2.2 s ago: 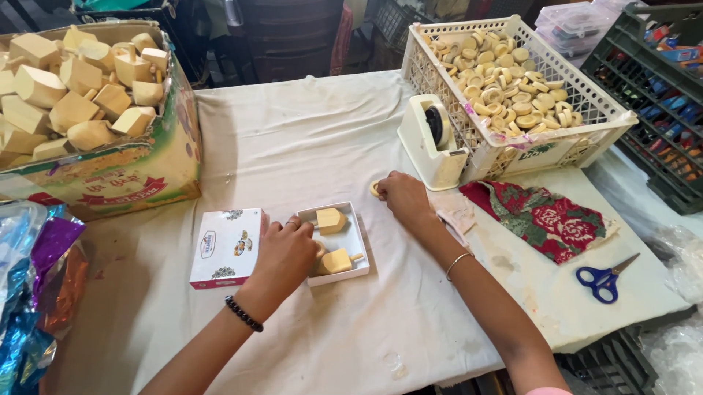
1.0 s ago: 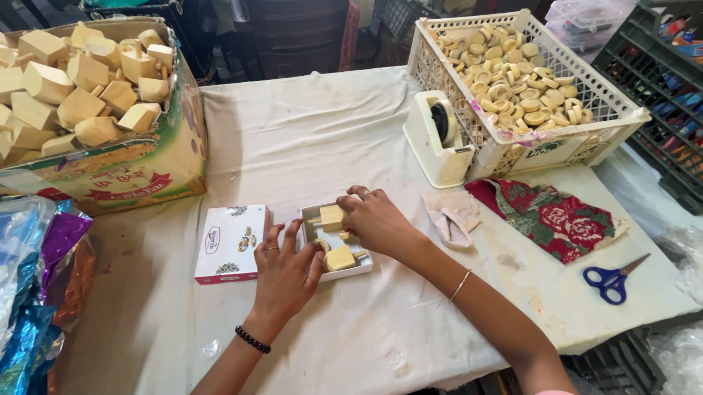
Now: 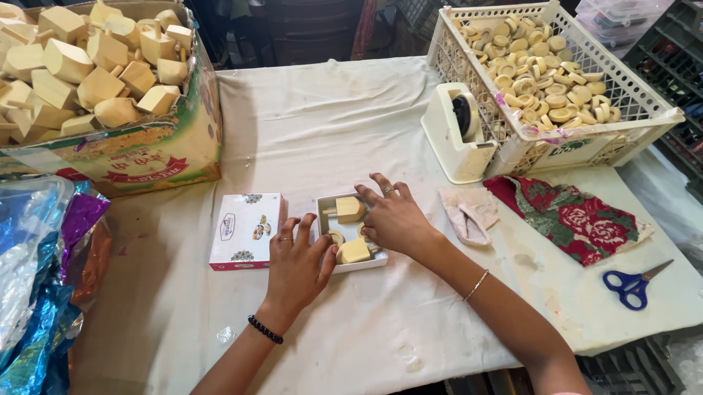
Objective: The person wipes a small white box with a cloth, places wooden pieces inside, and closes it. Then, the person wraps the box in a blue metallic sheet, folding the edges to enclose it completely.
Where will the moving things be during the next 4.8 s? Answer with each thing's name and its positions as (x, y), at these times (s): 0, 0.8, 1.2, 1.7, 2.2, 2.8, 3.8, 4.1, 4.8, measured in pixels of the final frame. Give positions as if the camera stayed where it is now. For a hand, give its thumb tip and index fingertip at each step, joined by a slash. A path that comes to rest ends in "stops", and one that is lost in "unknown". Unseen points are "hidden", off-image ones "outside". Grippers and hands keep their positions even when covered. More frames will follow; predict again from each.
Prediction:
white printed box lid with pink sides: (247, 230) (247, 230) (247, 230) (252, 225) (247, 229) (287, 204) (350, 231) stops
left hand: (333, 250)/(328, 242) (331, 251)/(329, 242) (309, 240)/(305, 216) (295, 257)/(269, 215) (300, 264)/(269, 217) (299, 237)/(275, 202) (291, 223)/(303, 210) (299, 228)/(319, 215) (314, 233)/(332, 225)
right hand: (365, 235)/(374, 234) (367, 230)/(371, 231) (375, 216)/(374, 211) (384, 216)/(372, 209) (343, 229)/(340, 231) (373, 231)/(369, 231) (392, 204)/(377, 208) (398, 198)/(383, 210) (395, 202)/(390, 201)

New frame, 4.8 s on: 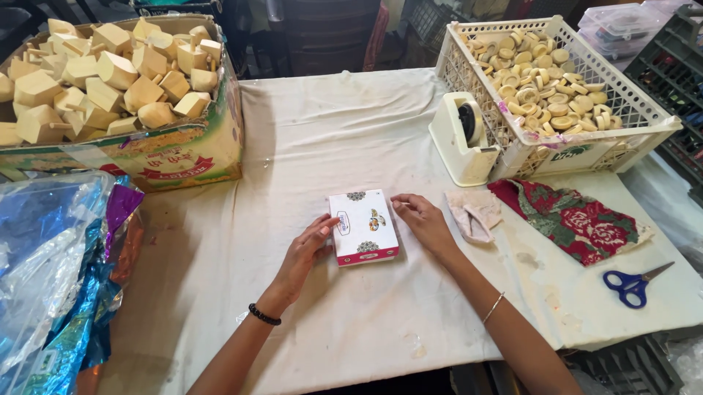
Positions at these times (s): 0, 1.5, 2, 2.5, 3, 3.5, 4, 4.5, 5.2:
pale pink cloth: (475, 214) (458, 205) (383, 236) (381, 236) (382, 236) (388, 235) (405, 222) (414, 207) (406, 218)
left hand: (323, 226)/(340, 221) (350, 268)/(344, 224) (352, 268)/(345, 223) (353, 266)/(346, 223) (352, 267)/(346, 223) (352, 268)/(345, 225) (354, 268)/(347, 225) (352, 267)/(346, 226) (384, 256)/(375, 212)
right hand: (398, 201)/(394, 201) (466, 209)/(463, 200) (401, 213)/(390, 198) (390, 233)/(394, 203) (389, 235)/(395, 203) (398, 221)/(396, 215) (415, 206)/(410, 192) (426, 192)/(421, 171) (416, 217)/(414, 188)

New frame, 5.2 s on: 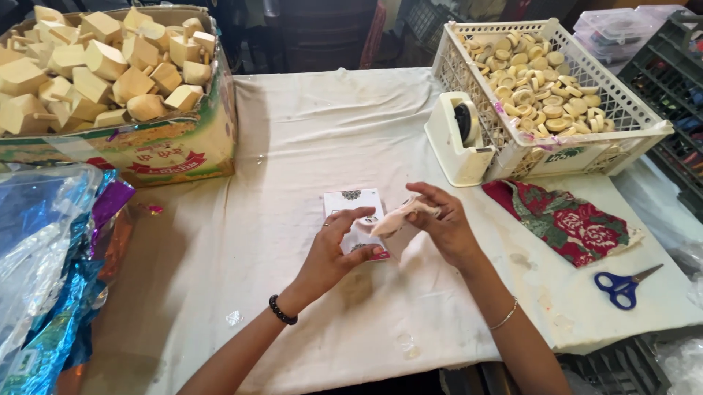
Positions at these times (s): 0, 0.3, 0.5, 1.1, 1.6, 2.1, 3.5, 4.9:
pale pink cloth: (401, 216) (381, 230) (370, 246) (382, 242) (369, 239) (370, 248) (366, 236) (346, 236)
left hand: (378, 254)/(369, 210) (370, 242)/(368, 227) (361, 248)/(360, 236) (376, 260)/(374, 236) (350, 234)/(366, 230) (345, 234)/(365, 221) (341, 225)/(341, 218) (324, 222)/(331, 212)
right hand: (411, 215)/(409, 186) (401, 232)/(394, 180) (387, 279)/(378, 186) (395, 227)/(387, 217) (384, 233)/(374, 222) (384, 254)/(374, 246) (378, 226)/(377, 214) (361, 246)/(355, 226)

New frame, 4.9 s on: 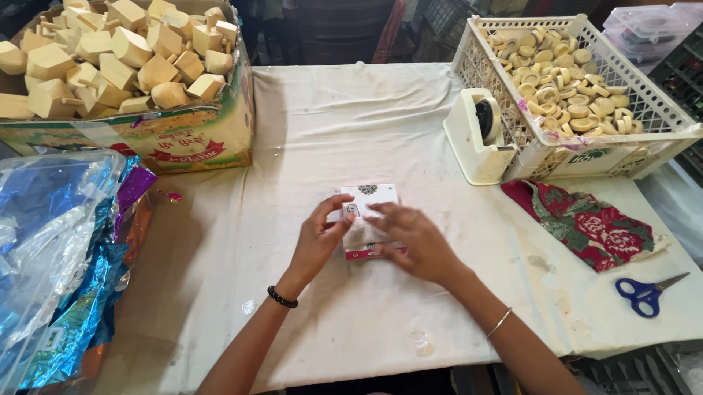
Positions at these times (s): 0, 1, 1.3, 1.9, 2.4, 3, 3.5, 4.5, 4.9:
white printed box lid with pink sides: (369, 214) (357, 226) (360, 227) (365, 227) (367, 220) (321, 160) (295, 165) stops
pale pink cloth: (365, 230) (340, 214) (336, 202) (333, 195) (382, 176) (392, 190) (408, 186) (458, 186) (458, 186)
clear plastic container lid: (51, 244) (51, 244) (51, 244) (51, 244) (51, 244) (51, 244) (51, 244) outside outside
left hand: (343, 215)/(349, 205) (349, 270)/(334, 185) (349, 268)/(332, 182) (351, 265)/(328, 180) (358, 262)/(338, 192) (330, 198)/(290, 164) (257, 221)/(231, 187) (82, 229)/(43, 198) (27, 205)/outside
right hand: (379, 241)/(374, 220) (348, 253)/(334, 207) (346, 237)/(336, 195) (340, 195)/(329, 187) (381, 186)/(377, 182) (396, 179)/(389, 178) (414, 176)/(407, 180) (145, 195)/(119, 196) (106, 231)/(51, 220)

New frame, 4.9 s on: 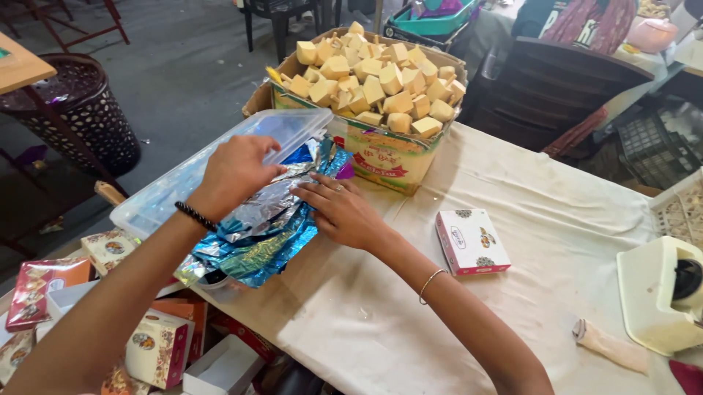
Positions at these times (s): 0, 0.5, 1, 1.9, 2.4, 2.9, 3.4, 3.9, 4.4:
blue metallic sheet: (297, 154) (297, 154) (276, 142) (283, 162) (366, 170) (480, 260) (497, 309) (517, 321) (503, 304)
clear plastic container lid: (220, 170) (240, 138) (195, 141) (248, 171) stops
left hand: (285, 171)/(276, 151) (270, 144)/(270, 129) (247, 131)/(257, 105) (276, 212)/(267, 212) (280, 210)/(266, 214) (281, 205)/(269, 206) (317, 240)/(272, 199) (452, 257)/(432, 246) (442, 239)/(435, 236)
right hand: (316, 215)/(294, 190) (296, 196)/(288, 179) (259, 185)/(263, 173) (312, 168)/(312, 160) (420, 199)/(413, 191) (526, 255)/(523, 254) (522, 294)/(531, 292) (529, 308)/(530, 284) (540, 302)/(544, 281)

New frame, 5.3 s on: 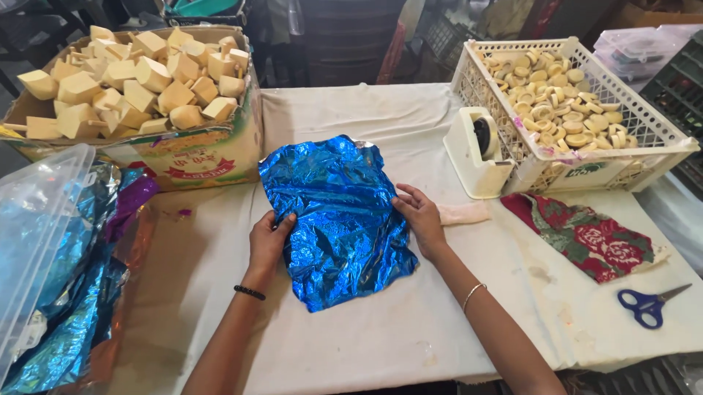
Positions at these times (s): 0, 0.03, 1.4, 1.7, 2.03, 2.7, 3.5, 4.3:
blue metallic sheet: (337, 222) (339, 222) (356, 247) (358, 246) (359, 238) (360, 260) (342, 258) (284, 219)
left hand: (294, 217)/(295, 218) (296, 219)/(297, 219) (308, 237)/(305, 204) (309, 243)/(304, 201) (316, 249)/(309, 200) (315, 255)/(306, 202) (299, 259)/(302, 205) (278, 230)/(279, 207)
right hand: (393, 202)/(397, 185) (394, 202)/(396, 186) (402, 195)/(402, 197) (403, 193)/(403, 196) (390, 203)/(398, 192) (311, 242)/(307, 238) (321, 226)/(316, 224) (240, 148)/(243, 143)

